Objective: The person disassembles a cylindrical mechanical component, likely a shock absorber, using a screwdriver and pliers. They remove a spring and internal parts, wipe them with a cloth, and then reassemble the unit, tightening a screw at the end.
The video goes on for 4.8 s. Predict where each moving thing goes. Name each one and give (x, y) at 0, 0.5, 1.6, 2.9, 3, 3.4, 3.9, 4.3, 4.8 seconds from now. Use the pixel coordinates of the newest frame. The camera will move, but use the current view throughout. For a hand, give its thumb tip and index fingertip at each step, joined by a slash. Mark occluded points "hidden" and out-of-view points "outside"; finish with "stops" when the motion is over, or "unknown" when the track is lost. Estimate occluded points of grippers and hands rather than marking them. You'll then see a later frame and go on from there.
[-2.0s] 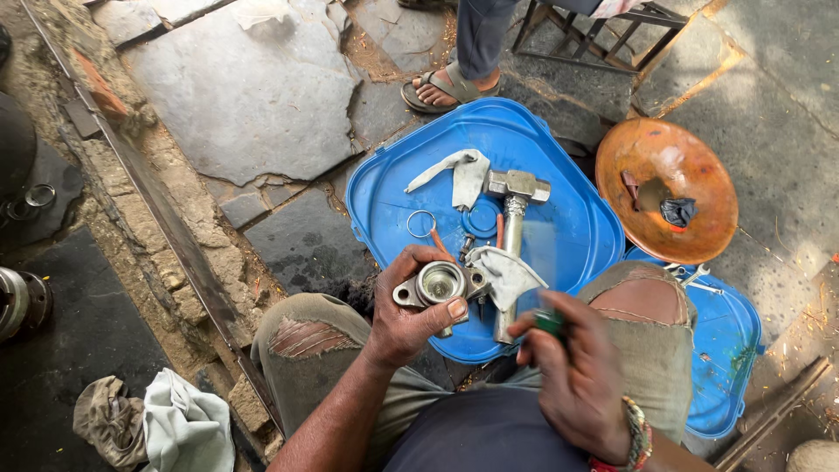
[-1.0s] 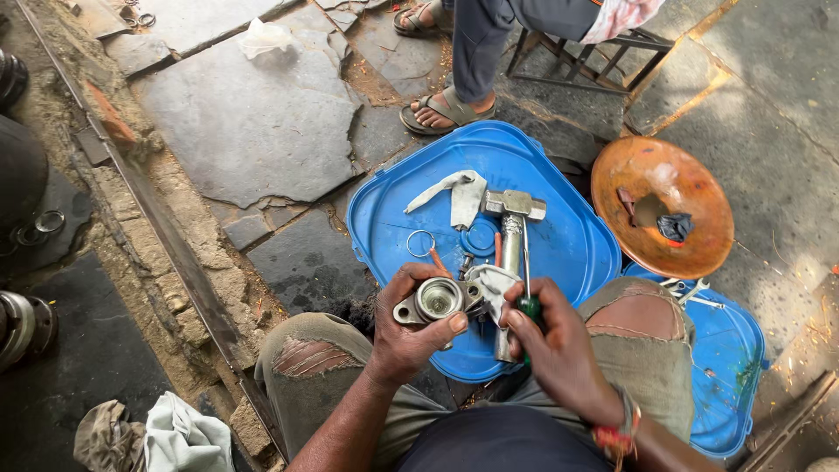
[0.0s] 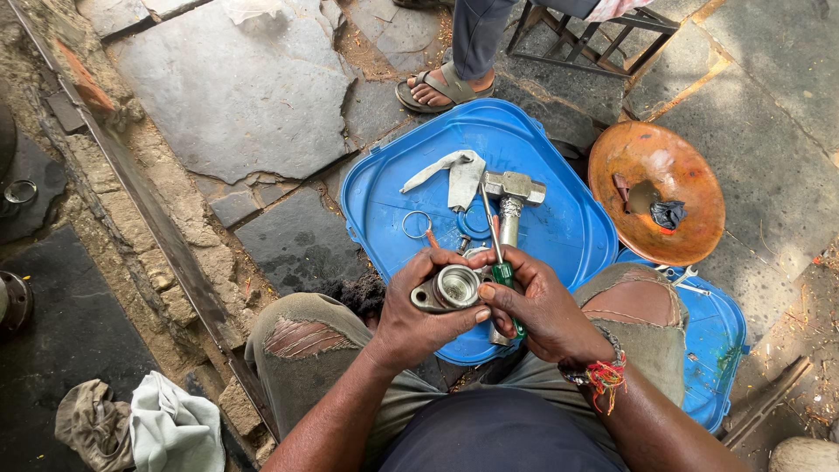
flanged metal cylinder housing: (455, 287) (441, 275) (422, 260) (448, 273) (447, 274) (460, 284) (486, 248) (463, 170) (411, 168)
green-handled screwdriver: (499, 262) (501, 245) (547, 231) (557, 261) stops
left hand: (483, 315)/(466, 269) (472, 294)/(461, 261) (452, 273)/(434, 244) (466, 283)/(435, 247) (470, 290)/(437, 251) (499, 300)/(452, 258) (498, 282)/(480, 206) (472, 195)/(452, 144) (432, 186)/(398, 149)
right hand: (483, 288)/(472, 264) (495, 274)/(489, 227) (542, 249)/(542, 227) (450, 301)/(455, 247) (447, 307)/(451, 249) (457, 342)/(463, 251) (486, 294)/(482, 212) (488, 194)/(489, 131) (480, 184)/(477, 178)

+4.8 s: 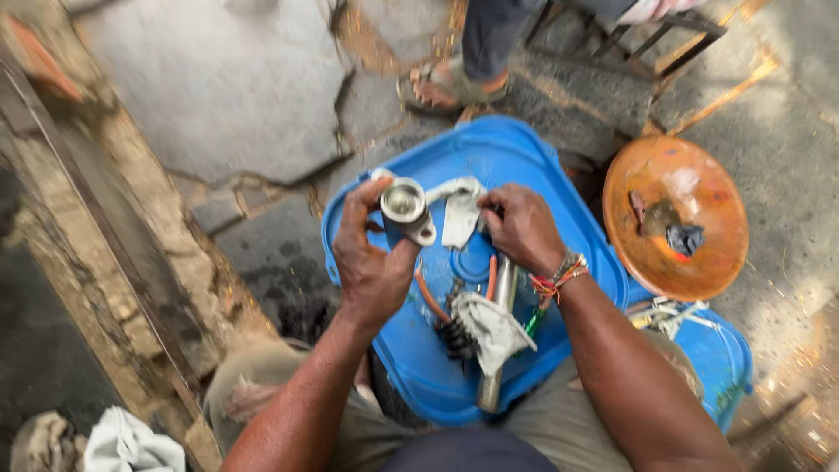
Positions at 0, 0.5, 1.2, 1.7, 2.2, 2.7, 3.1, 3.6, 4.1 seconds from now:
flanged metal cylinder housing: (404, 205) (398, 200) (422, 206) (474, 232) (507, 255) (502, 251) (505, 253) (492, 236) (489, 242)
black ribbed rubber boot: (456, 337) (456, 337) (471, 332) (532, 294) (574, 265) (587, 255) (562, 255) (541, 228) (514, 230)
wide white cloth scrap: (492, 330) (492, 330) (498, 304) (503, 288) (528, 263) (536, 197) stops
left hand: (427, 226)/(389, 182) (422, 224)/(383, 174) (442, 226)/(409, 179) (489, 253)/(470, 208) (524, 279)/(506, 233) (513, 270)/(501, 228) (518, 276)/(507, 229) (491, 255)/(498, 213) (493, 254)/(499, 210)
right hand: (485, 209)/(482, 202) (457, 274)/(445, 267) (480, 356)/(472, 318) (514, 316)/(508, 267) (546, 271)/(558, 237) (553, 256)/(562, 231) (539, 266)/(534, 223) (529, 242)/(528, 207) (514, 246)/(518, 207)

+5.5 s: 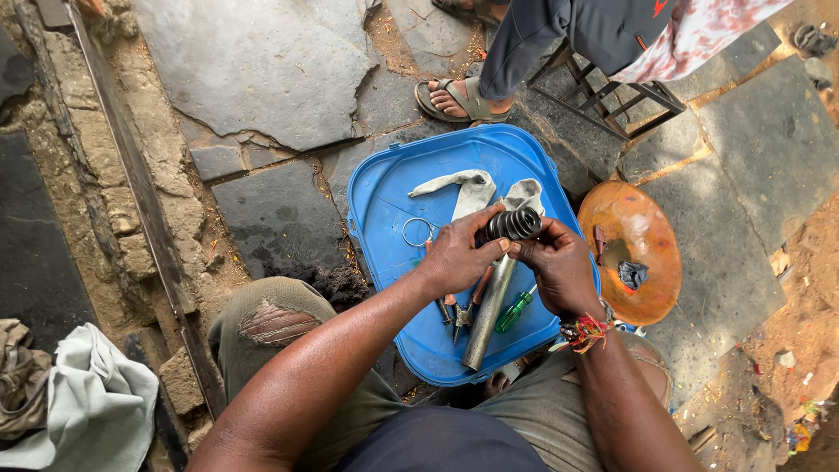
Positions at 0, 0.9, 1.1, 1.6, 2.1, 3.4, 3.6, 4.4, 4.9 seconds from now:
flanged metal cylinder housing: (492, 240) (496, 242) (506, 257) (494, 253) (497, 255) (505, 260) (502, 259) (499, 248) (496, 251)
black ribbed rubber boot: (513, 224) (517, 235) (524, 246) (520, 246) (516, 247) (526, 252) (524, 253) (519, 250) (514, 257)
left hand: (507, 247)/(500, 206) (511, 244)/(510, 215) (508, 242)/(510, 232) (520, 266)/(502, 223) (508, 264)/(498, 223) (508, 263)/(505, 229) (508, 262)/(505, 230) (497, 246)/(490, 232) (491, 250)/(488, 234)
right hand: (516, 246)/(521, 229) (529, 245)/(524, 232) (535, 250)/(528, 240) (530, 253)/(525, 240) (521, 263)/(522, 245) (518, 274)/(532, 256) (516, 274)/(531, 255) (511, 272)/(523, 255) (514, 273)/(515, 255)

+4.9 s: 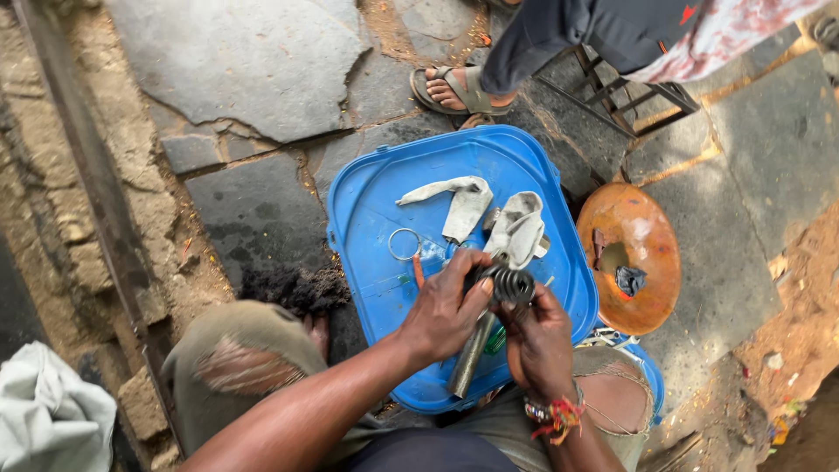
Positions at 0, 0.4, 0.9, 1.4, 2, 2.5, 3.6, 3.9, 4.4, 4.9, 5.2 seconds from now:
flanged metal cylinder housing: (493, 278) (489, 290) (481, 286) (477, 269) (478, 274) (478, 276) (477, 283) (490, 276) stops
black ribbed rubber boot: (513, 286) (508, 301) (490, 309) (484, 272) (482, 273) (484, 260) (483, 265) (492, 254) (485, 253) stops
left hand: (488, 282)/(484, 261) (489, 291)/(485, 262) (470, 270)/(478, 259) (500, 297)/(494, 243) (500, 294)/(496, 247) (498, 285)/(497, 239) (506, 299)/(504, 254) (509, 294)/(514, 239) (511, 289)/(505, 244) (509, 289)/(509, 256) (511, 286)/(509, 255)
right hand: (512, 301)/(514, 279) (504, 314)/(507, 291) (498, 318)/(500, 294) (497, 293)/(500, 266) (495, 293)/(494, 264) (491, 289)/(496, 252) (458, 294)/(480, 243) (464, 285)/(484, 244) (471, 286)/(493, 242) (464, 290)/(482, 249) (463, 288)/(479, 250)

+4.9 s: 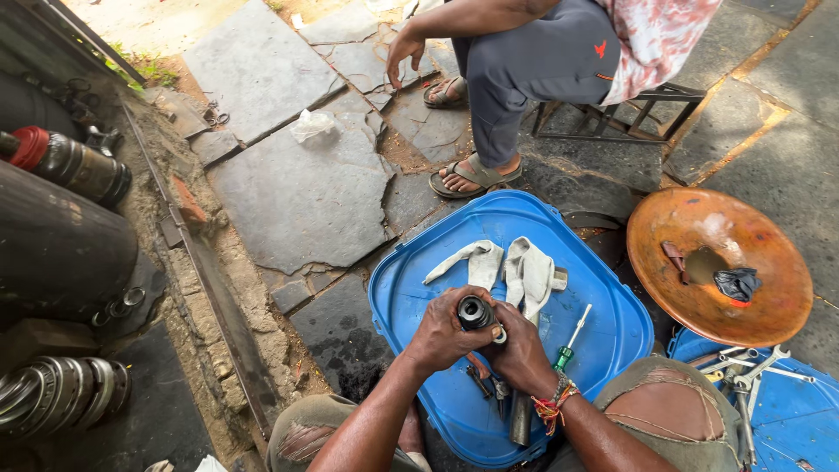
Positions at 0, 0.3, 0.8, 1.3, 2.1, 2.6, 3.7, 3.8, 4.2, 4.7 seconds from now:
flanged metal cylinder housing: (488, 329) (485, 328) (490, 322) (493, 312) (499, 316) (503, 315) (489, 326) (489, 326) (499, 305) (496, 309)
black ribbed rubber boot: (473, 312) (472, 310) (482, 299) (483, 293) (491, 298) (492, 297) (474, 312) (474, 313) (498, 290) (501, 290)
left hand: (496, 333)/(490, 304) (498, 330)/(491, 304) (494, 326)/(488, 296) (489, 323)/(484, 280) (487, 323)/(489, 286) (494, 329)/(483, 284) (501, 340)/(487, 300) (500, 337)/(487, 303) (481, 320)/(463, 269) (436, 321)/(436, 295)
right hand: (473, 344)/(476, 305) (475, 343)/(478, 306) (476, 338)/(478, 304) (476, 332)/(484, 297) (483, 323)/(492, 283) (485, 325)/(490, 294) (478, 339)/(476, 302) (479, 340)/(476, 305) (479, 323)/(490, 296) (480, 320)/(492, 294)

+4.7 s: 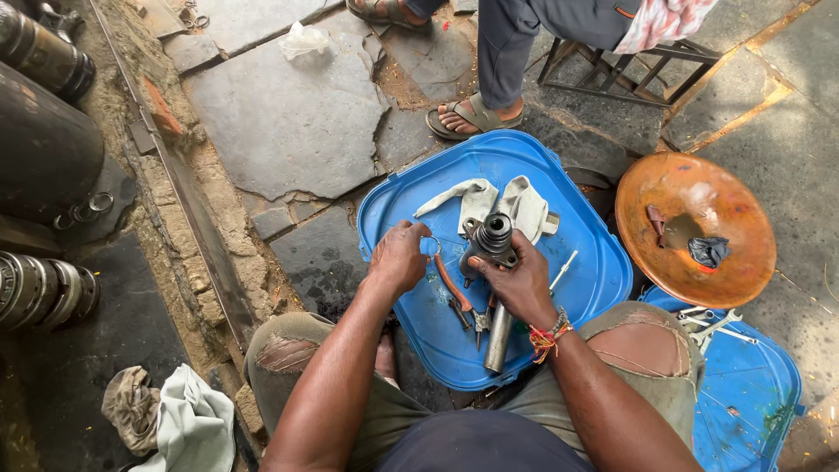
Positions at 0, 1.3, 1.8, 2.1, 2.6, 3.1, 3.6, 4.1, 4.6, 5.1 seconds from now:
flanged metal cylinder housing: (488, 250) (491, 250) (494, 250) (484, 243) (486, 261) (489, 260) (488, 264) (481, 259) (473, 260) (471, 258)
black ribbed rubber boot: (494, 232) (494, 239) (498, 238) (496, 239) (488, 252) (492, 251) (489, 253) (484, 249) (478, 250) (474, 245)
thin wire ring: (429, 245) (478, 225) (484, 229) (487, 229) (498, 238) (508, 248) (525, 246) (498, 248) (490, 250) (482, 252)
left hand: (425, 261)/(427, 236) (473, 232)/(473, 230) (478, 236)/(481, 232) (480, 242)/(474, 213) (507, 273)/(487, 233) (509, 275)/(496, 235) (507, 283)/(496, 238) (498, 286)/(484, 234) (486, 284)/(473, 220) (483, 277)/(478, 231)
right hand: (471, 261)/(485, 236) (477, 253)/(497, 206) (486, 248)/(501, 208) (486, 246)/(497, 230) (507, 230)/(500, 230) (513, 242)/(501, 230) (545, 228)/(536, 228) (518, 236)/(513, 235) (508, 243)/(506, 241) (500, 255)/(499, 238)

